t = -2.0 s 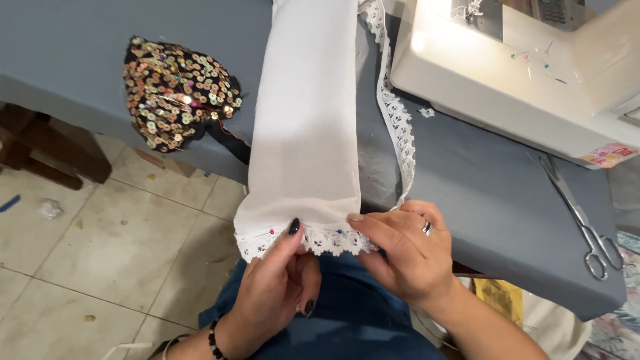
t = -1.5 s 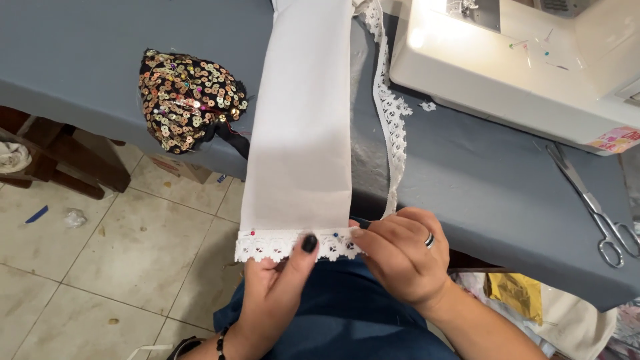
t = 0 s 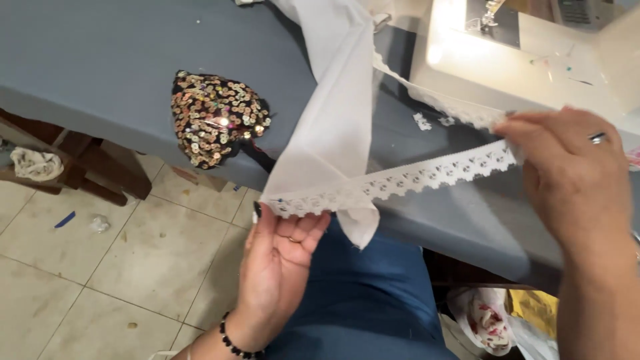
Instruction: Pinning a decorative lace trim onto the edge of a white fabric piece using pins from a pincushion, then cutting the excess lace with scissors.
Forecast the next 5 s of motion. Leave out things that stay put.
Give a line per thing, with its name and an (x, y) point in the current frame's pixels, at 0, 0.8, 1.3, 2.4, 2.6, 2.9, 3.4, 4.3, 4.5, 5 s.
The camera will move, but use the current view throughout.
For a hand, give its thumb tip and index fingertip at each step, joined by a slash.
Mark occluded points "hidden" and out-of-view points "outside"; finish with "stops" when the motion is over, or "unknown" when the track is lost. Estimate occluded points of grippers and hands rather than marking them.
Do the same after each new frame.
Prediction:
white fabric piece: (330, 115) (306, 140) (288, 142) (303, 153) (305, 159) (302, 157) (307, 177) (309, 199) (304, 197) (303, 183)
white lace trim: (420, 175) (326, 232) (297, 239) (302, 244) (312, 243) (313, 246) (358, 253) stops
pin with pale head: hidden hidden hidden hidden hidden hidden hidden hidden (172, 128) (191, 112)
left hand: (262, 208)/(287, 193) (253, 235)/(284, 216) (277, 247)/(280, 239) (269, 244)/(281, 225) (274, 247)/(279, 221) (273, 246)/(281, 223) (289, 246)/(287, 249) stops
right hand: (513, 128)/(498, 128) (330, 254)/(332, 226) (278, 251)/(276, 222) (315, 249)/(317, 238) (327, 244)/(327, 234) (327, 247)/(332, 235) (226, 114)/(203, 115) (178, 127)/(179, 131) (177, 121)/(184, 122) (206, 109)/(204, 114)

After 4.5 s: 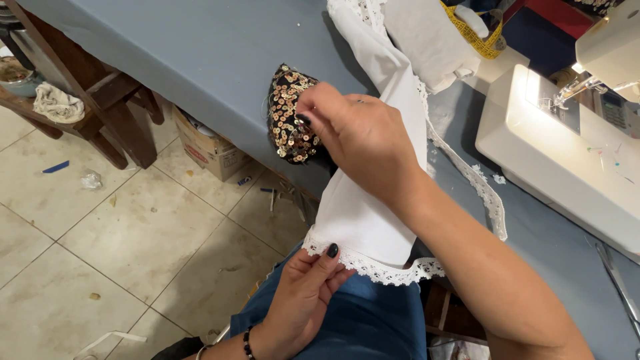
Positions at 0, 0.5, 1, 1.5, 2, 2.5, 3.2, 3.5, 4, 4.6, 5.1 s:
white fabric piece: (362, 210) (365, 197) (379, 175) (380, 180) (376, 177) (375, 177) (376, 176) (374, 173) (373, 175) (372, 178) (378, 182)
white lace trim: (400, 274) (405, 272) (423, 261) (424, 261) (424, 261) (424, 259) (436, 259) (442, 259) (384, 263) (405, 278) (430, 264)
pin with pale head: (298, 116) (334, 108) (359, 275) (354, 267) (353, 265) (350, 258) (351, 255) (350, 254) hidden hidden hidden
left hand: (333, 252)/(333, 254) (334, 251)/(332, 256) (334, 250)/(341, 239) (334, 253)/(341, 244) (338, 258)/(335, 239) (339, 259)/(335, 239) (332, 254)/(343, 246) (340, 261)/(348, 252) (326, 260)/(329, 238) (362, 266)/(369, 247) (360, 261)/(366, 289)
right hand: (307, 111)/(310, 114) (350, 109)/(343, 113) (366, 289)/(374, 288) (364, 273)/(365, 272) (364, 273)/(367, 271) (358, 265)/(360, 263) (364, 259)/(365, 254) (363, 258)/(363, 254) (385, 274)/(399, 259) (429, 279)/(429, 285) (460, 270)/(459, 266)

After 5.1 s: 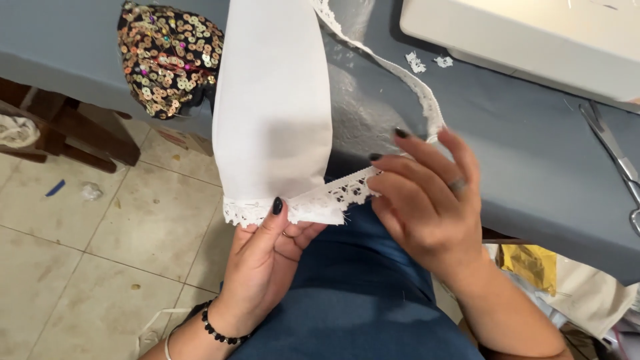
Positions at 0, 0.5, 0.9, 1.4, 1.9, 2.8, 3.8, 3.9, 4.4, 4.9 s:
white fabric piece: (274, 110) (275, 113) (273, 116) (271, 105) (260, 108) (247, 69) (267, 102) (274, 104) (274, 106) (279, 111)
white lace trim: (350, 188) (353, 226) (334, 221) (318, 202) (264, 221) (327, 184) (281, 212) (289, 215) (269, 212) (291, 219)
pin with pale head: hidden hidden hidden hidden hidden (271, 168) hidden hidden (270, 208) (279, 215)
left hand: (280, 205)/(292, 232) (285, 209)/(280, 174) (291, 219)/(296, 208) (237, 203)/(252, 183) (251, 227)/(268, 184) (215, 180)/(240, 158) (264, 230)/(269, 232) (270, 210)/(279, 184) (246, 206)/(274, 191) (254, 209)/(267, 226)
right hand: (375, 186)/(378, 182) (389, 229)/(380, 231) (340, 240)/(347, 198) (351, 196)/(349, 183) (281, 215)/(263, 200) (310, 143)/(299, 149) (289, 216)/(291, 218) (287, 230)/(292, 217) (277, 204)/(275, 201) (292, 222)/(296, 224)

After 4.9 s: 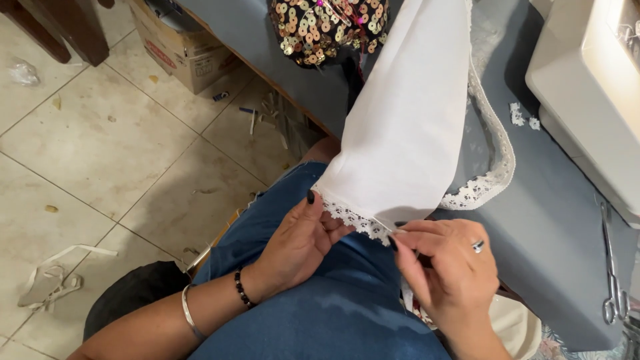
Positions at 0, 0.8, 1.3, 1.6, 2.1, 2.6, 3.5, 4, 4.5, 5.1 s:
white lace trim: (375, 228) (377, 225) (384, 226) (389, 221) (390, 215) (385, 217) (382, 214) (382, 214) (384, 211) (355, 225)
pin with pale head: (383, 225) (387, 224) hidden hidden hidden (345, 241) (363, 217) (364, 218) (358, 212) (361, 222)
left hand: (314, 196)/(324, 219) (314, 190)/(341, 203) (336, 208)/(342, 206) (341, 210)/(341, 200) (340, 208)/(348, 197) (342, 207)/(347, 194) (342, 209)/(347, 199) (340, 209)/(344, 201) (345, 213)/(349, 208) (345, 211)/(352, 204)
right hand: (399, 238)/(404, 242) (392, 231)/(396, 226) (415, 229)/(392, 237) (412, 227)/(394, 232) (402, 226)/(396, 223) (364, 246)/(353, 234) (378, 221)/(371, 215) (376, 224)/(375, 217) (368, 216)/(368, 209) (376, 222)/(376, 218)

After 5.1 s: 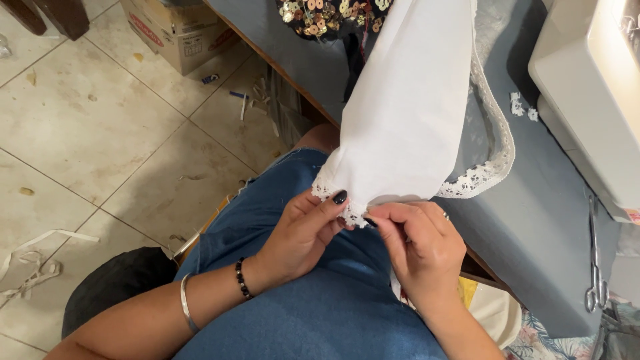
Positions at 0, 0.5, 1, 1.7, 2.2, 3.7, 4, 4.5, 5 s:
white fabric piece: (410, 105) (414, 104) (490, 74) (587, 60) (586, 60) (447, 85) (525, 64) (476, 69) (469, 80)
white lace trim: (355, 216) (353, 202) (484, 201) (534, 242) (537, 232) (440, 207) (464, 212) (453, 218) (445, 217)
pin with blue head: hidden hidden hidden (547, 197) (559, 211) (461, 214) (500, 226) (468, 126) (460, 127)
left hand: (344, 202)/(352, 195) (360, 218)/(371, 221) (412, 174)/(408, 184) (541, 191)/(544, 161) (544, 202)/(542, 173) (383, 194)/(384, 187) (446, 157)/(443, 152) (428, 203)/(427, 192) (409, 201)/(414, 200)
right hand: (378, 214)/(378, 210) (367, 237)/(381, 217) (534, 212)/(541, 204) (555, 211)/(562, 206) (561, 217)/(580, 218) (467, 215)/(470, 222) (519, 233)/(517, 226) (493, 134)/(499, 131) (484, 128)/(488, 136)

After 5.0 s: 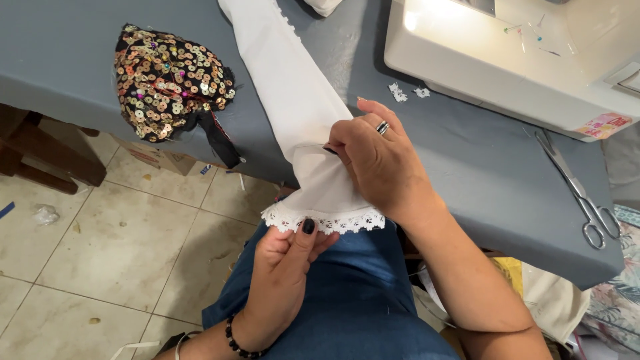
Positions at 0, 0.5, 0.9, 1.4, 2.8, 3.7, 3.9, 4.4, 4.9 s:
white fabric piece: (305, 110) (308, 122) stops
white lace trim: (352, 222) (347, 222) (337, 223) (337, 221) (321, 224) (290, 226) (290, 227) (322, 235) (307, 236)
pin with blue head: (320, 146) (369, 223) (340, 194) (338, 195) (329, 224) (321, 225) (321, 225) (335, 229) hidden
left hand: (308, 223)/(323, 218) (313, 221)/(316, 199) (313, 231)/(311, 205) (307, 227)/(304, 205) (305, 228)/(298, 207) (308, 231)/(302, 206) (312, 232)/(306, 209) (311, 233)/(311, 211) (332, 236)/(336, 206)
right hand: (344, 136)/(343, 143) (380, 233)/(394, 229) (366, 198)/(359, 195) (360, 198)/(354, 194) (347, 221)/(338, 225) (340, 224)/(332, 228) (338, 224)/(333, 229) (346, 230)/(352, 239) (355, 258)/(355, 229)

